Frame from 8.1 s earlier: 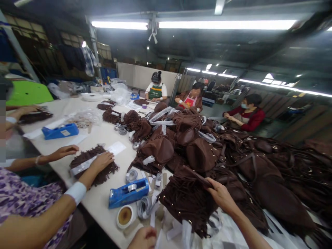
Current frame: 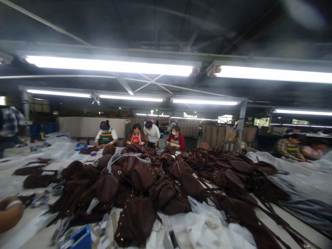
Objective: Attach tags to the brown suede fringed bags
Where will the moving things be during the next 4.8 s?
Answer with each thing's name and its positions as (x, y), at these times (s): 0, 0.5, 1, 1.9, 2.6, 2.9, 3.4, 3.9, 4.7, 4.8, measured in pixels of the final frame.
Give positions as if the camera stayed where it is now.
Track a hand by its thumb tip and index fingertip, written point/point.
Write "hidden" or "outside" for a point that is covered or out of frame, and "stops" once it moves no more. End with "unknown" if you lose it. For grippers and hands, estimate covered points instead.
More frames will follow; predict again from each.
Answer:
strap in white protective sleeve: hidden outside outside outside outside outside (157, 245) (155, 196) (138, 199) (138, 201)

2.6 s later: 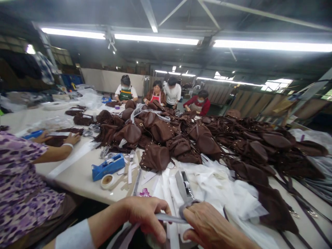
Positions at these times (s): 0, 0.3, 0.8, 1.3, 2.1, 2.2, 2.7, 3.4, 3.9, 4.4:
strap in white protective sleeve: (175, 217) (172, 210) (185, 180) (189, 143) (164, 144) (163, 145) (157, 106) outside hidden hidden
left hand: (165, 248)/(168, 222) (165, 209)/(163, 205) (169, 180)/(172, 179) (167, 166)/(170, 174) (152, 152)/(151, 151) (153, 150)/(152, 148) (151, 119)/(155, 126) outside outside (22, 50)/(44, 65)
right hand: (187, 233)/(189, 226) (182, 227)/(193, 243) (203, 183)/(192, 194) (199, 149)/(185, 137) (169, 152)/(171, 152) (166, 152)/(172, 155) (162, 85)/(158, 98) unknown

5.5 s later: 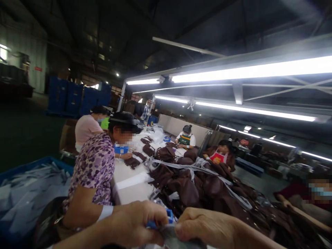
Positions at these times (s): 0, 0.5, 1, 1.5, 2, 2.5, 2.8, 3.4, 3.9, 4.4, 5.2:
brown suede fringed bag: hidden hidden outside outside outside outside outside outside outside (168, 226) outside
strap in white protective sleeve: (174, 237) (174, 201) (194, 189) (185, 179) (175, 190) (170, 238) outside (209, 240) (220, 247) (223, 239) (226, 238)
left hand: (170, 246)/(168, 241) (156, 223)/(155, 208) (170, 225)/(161, 204) (162, 209)/(168, 213) (166, 227)/(166, 237) outside outside (188, 225)/(186, 230) (215, 244)/(219, 244) (210, 237)/(207, 219) (226, 233)/(228, 228)
right hand: (175, 234)/(191, 246) (182, 179)/(174, 192) (206, 177)/(194, 175) (199, 172)/(183, 167) (173, 199)/(172, 202) outside (187, 239)/outside (221, 215)/(214, 245) (238, 235)/outside (241, 239)/outside (232, 235)/(228, 233)

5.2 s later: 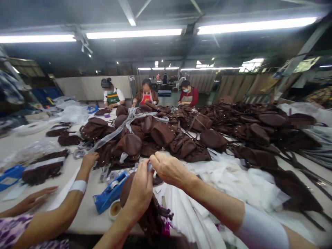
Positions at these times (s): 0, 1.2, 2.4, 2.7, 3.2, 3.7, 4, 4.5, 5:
brown suede fringed bag: (145, 216) (146, 198) (143, 188) stops
strap in white protective sleeve: (153, 172) (145, 171) (173, 173) (172, 173) (173, 172) (168, 169) (170, 169) (172, 174) (171, 178)
paper tag strip: hidden (167, 189) (171, 168) (168, 169) (168, 168) (170, 169) (173, 171) (174, 174) (174, 174)
left hand: (152, 169)/(153, 161) (142, 166)/(148, 172) (171, 172)/(169, 170) (172, 171)/(174, 173) (173, 169)/(173, 173) (170, 163)/(169, 169) (173, 166)/(174, 169) (174, 173)/(178, 176) (178, 179)/(178, 180)
right hand: (156, 164)/(154, 164) (167, 192)/(169, 193) (174, 173)/(172, 179) (172, 171)/(172, 176) (174, 173)/(176, 181) (178, 174)/(175, 171) (179, 177)/(176, 178) (175, 172)/(176, 175) (174, 175)/(173, 170)

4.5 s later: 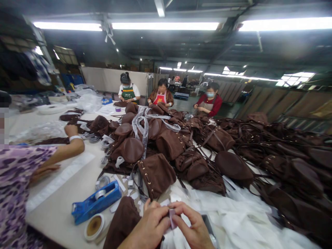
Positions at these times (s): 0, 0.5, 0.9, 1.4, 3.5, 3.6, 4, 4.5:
strap in white protective sleeve: (168, 217) (166, 224) (169, 230) (167, 238) (170, 230) (169, 231) (169, 232) (174, 230)
paper tag strip: (172, 217) (171, 217) (171, 228) (172, 234) (166, 217) (166, 218) (168, 221) (174, 225)
piece of clear tape: hidden hidden hidden hidden hidden hidden outside (181, 238)
left hand: (171, 218)/(176, 224) (175, 232)/(175, 230) (171, 236)/(175, 236) (167, 233)/(168, 242) (172, 223)/(169, 220) (171, 222)/(168, 219) (171, 223)/(172, 221) (176, 231)/(177, 233)
right hand: (174, 215)/(174, 222) (171, 220)/(171, 211) (172, 222)/(169, 226) (172, 221)/(166, 228) outside outside outside (182, 240)/outside

